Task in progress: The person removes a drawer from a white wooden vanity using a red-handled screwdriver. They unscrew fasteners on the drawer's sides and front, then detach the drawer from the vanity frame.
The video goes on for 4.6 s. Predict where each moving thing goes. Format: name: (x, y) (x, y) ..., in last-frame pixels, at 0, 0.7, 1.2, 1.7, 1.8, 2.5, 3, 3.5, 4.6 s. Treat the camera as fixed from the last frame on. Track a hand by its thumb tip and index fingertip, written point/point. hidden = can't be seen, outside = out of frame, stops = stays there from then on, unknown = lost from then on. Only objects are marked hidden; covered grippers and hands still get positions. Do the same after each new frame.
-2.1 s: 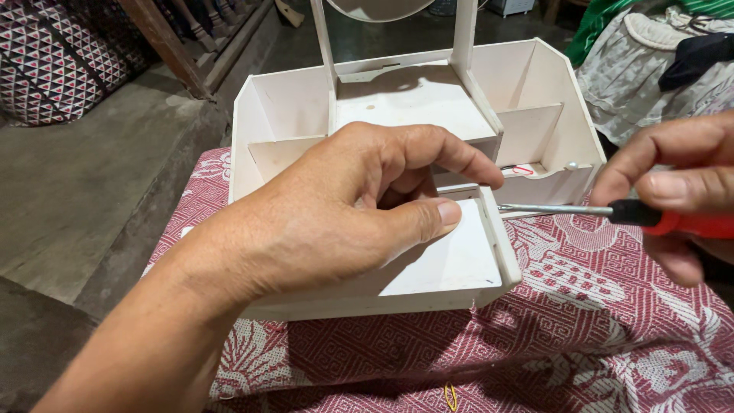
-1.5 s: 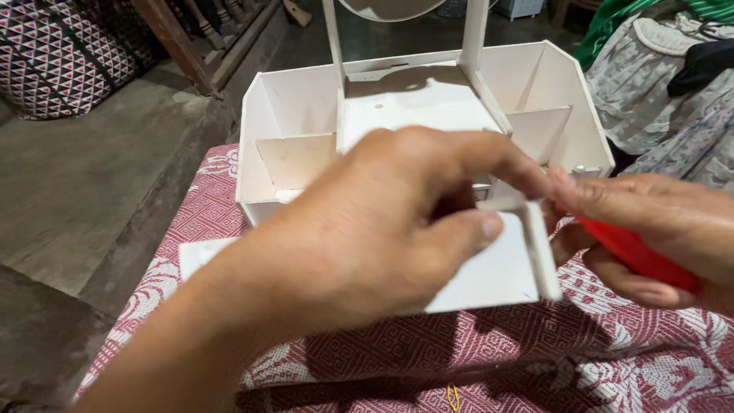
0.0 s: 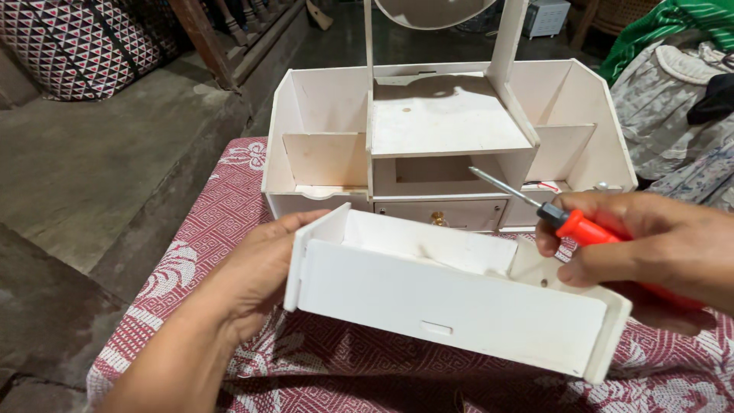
white wooden drawer: (453, 293) (456, 268) (454, 227) (466, 232) (464, 237) (446, 244) (422, 293) (430, 314) (402, 283)
red-handled screwdriver: (576, 226) (568, 219) (589, 290) (598, 300) (598, 299) (563, 249) (551, 251) (560, 245) (608, 166)
left hand: (330, 224)/(339, 225) (323, 176)/(331, 184) (329, 134)/(329, 161) (326, 129)/(336, 159) (326, 132)/(335, 164) (322, 140)/(325, 172) (309, 186)/(324, 215) (354, 239)/(349, 252) (375, 189)/(371, 199)
right hand: (559, 279)/(559, 249) (549, 259)/(553, 241) (532, 242)/(525, 256) (532, 248)/(536, 274) (533, 251)/(540, 273) (523, 266)/(522, 242) (517, 286)/(535, 271) (547, 285)/(560, 271) (557, 188)/(566, 181)

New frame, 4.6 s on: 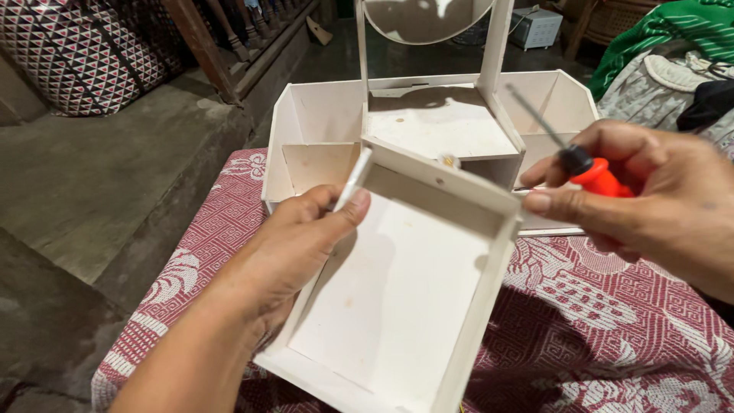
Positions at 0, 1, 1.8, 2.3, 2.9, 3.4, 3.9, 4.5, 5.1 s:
white wooden drawer: (396, 287) (522, 300) (520, 310) (530, 328) (512, 310) (496, 329) (489, 326) (494, 329) (497, 325)
red-handled screwdriver: (587, 172) (537, 173) (526, 243) (500, 274) (493, 262) (477, 287) (470, 283) stops
left hand: (368, 196)/(365, 206) (376, 207)/(389, 229) (397, 280)/(383, 249) (412, 289)/(400, 242) (409, 289)/(393, 240) (391, 265)/(395, 269) (366, 251)/(378, 271) (373, 265)/(375, 282) (377, 268)/(378, 279)
right hand: (541, 194)/(550, 187) (515, 215)/(529, 197) (538, 273)/(524, 247) (497, 297)/(504, 285) (489, 282)/(495, 271) (465, 307)/(480, 284) (464, 306)/(477, 283) (458, 299)/(466, 277) (464, 298)/(474, 277)

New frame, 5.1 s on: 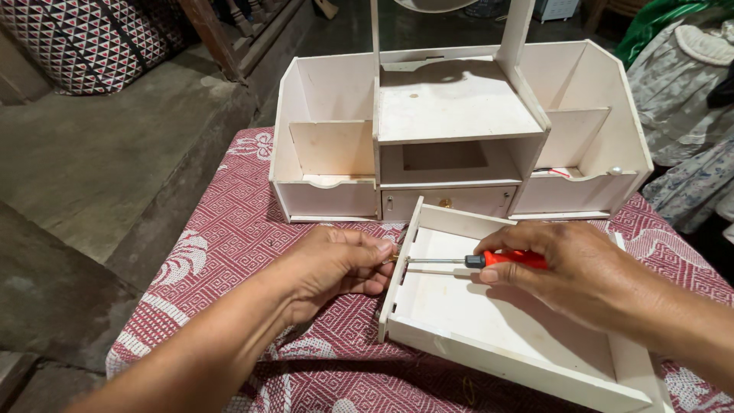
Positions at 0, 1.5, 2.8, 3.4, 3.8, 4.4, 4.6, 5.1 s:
red-handled screwdriver: (484, 262) (518, 254) (504, 271) (486, 270) (483, 271) (484, 275) (484, 277) (478, 275)
left hand: (388, 248)/(389, 259) (396, 246)/(403, 259) (432, 298)/(409, 258) (417, 317)/(409, 270) (417, 317)/(409, 272) (417, 317)/(410, 275) stops
right hand: (479, 279)/(489, 258) (514, 270)/(536, 262) (496, 290)/(511, 275) (480, 292)/(501, 277) (474, 284)/(493, 284) (481, 292)/(492, 283) (484, 302)/(494, 271) (476, 290)/(488, 283)

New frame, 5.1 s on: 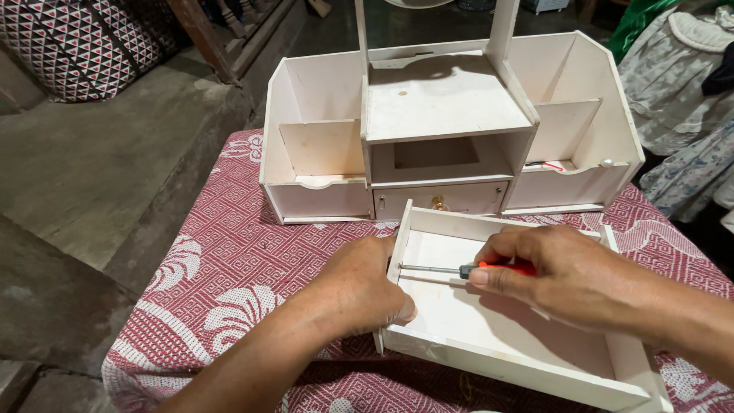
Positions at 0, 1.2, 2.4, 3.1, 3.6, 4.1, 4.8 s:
right hand: (473, 287)/(485, 279) (474, 280)/(488, 292) (473, 305)/(484, 260) (478, 302)/(488, 261) (472, 269)/(485, 279) (485, 292)/(499, 290) (484, 289)/(504, 287)

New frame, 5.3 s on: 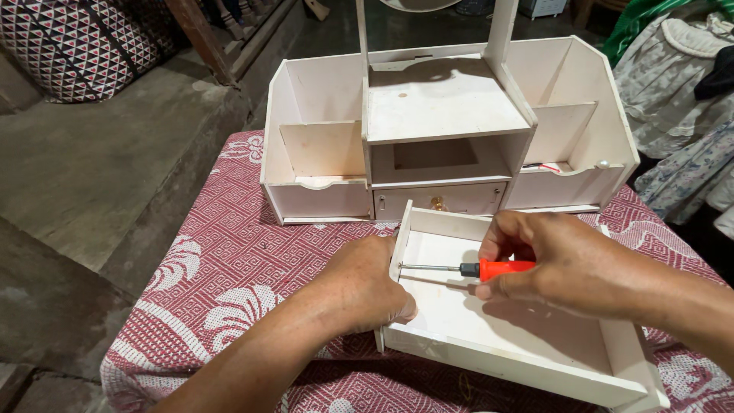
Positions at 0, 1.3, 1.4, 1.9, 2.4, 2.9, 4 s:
red-handled screwdriver: (478, 270) (479, 271) (479, 271) (479, 273) (475, 268) (477, 271) (464, 274)
right hand: (472, 294)/(488, 272) (468, 295)/(479, 262) (474, 293)/(491, 278) (478, 299)/(491, 268) (476, 283)/(480, 277) (479, 300)/(495, 274) (465, 275)/(485, 296)

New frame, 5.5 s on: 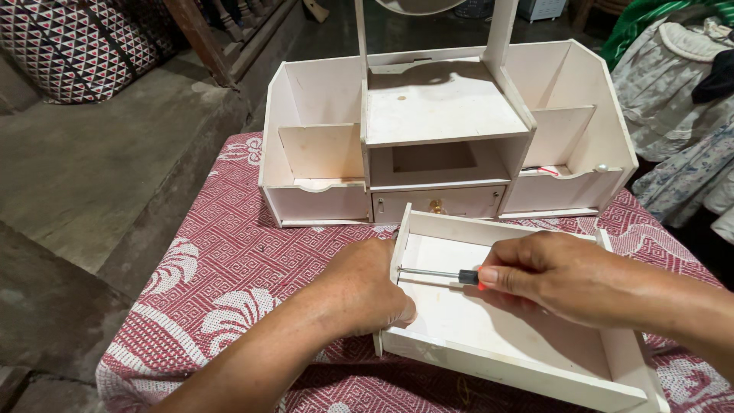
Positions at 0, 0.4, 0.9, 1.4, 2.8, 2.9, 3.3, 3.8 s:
right hand: (474, 277)/(488, 298) (480, 302)/(496, 288) (477, 300)/(491, 283) (474, 275)/(484, 290) (478, 276)/(485, 292) (484, 293)/(496, 283) (477, 270)/(490, 298) (483, 299)/(497, 279)

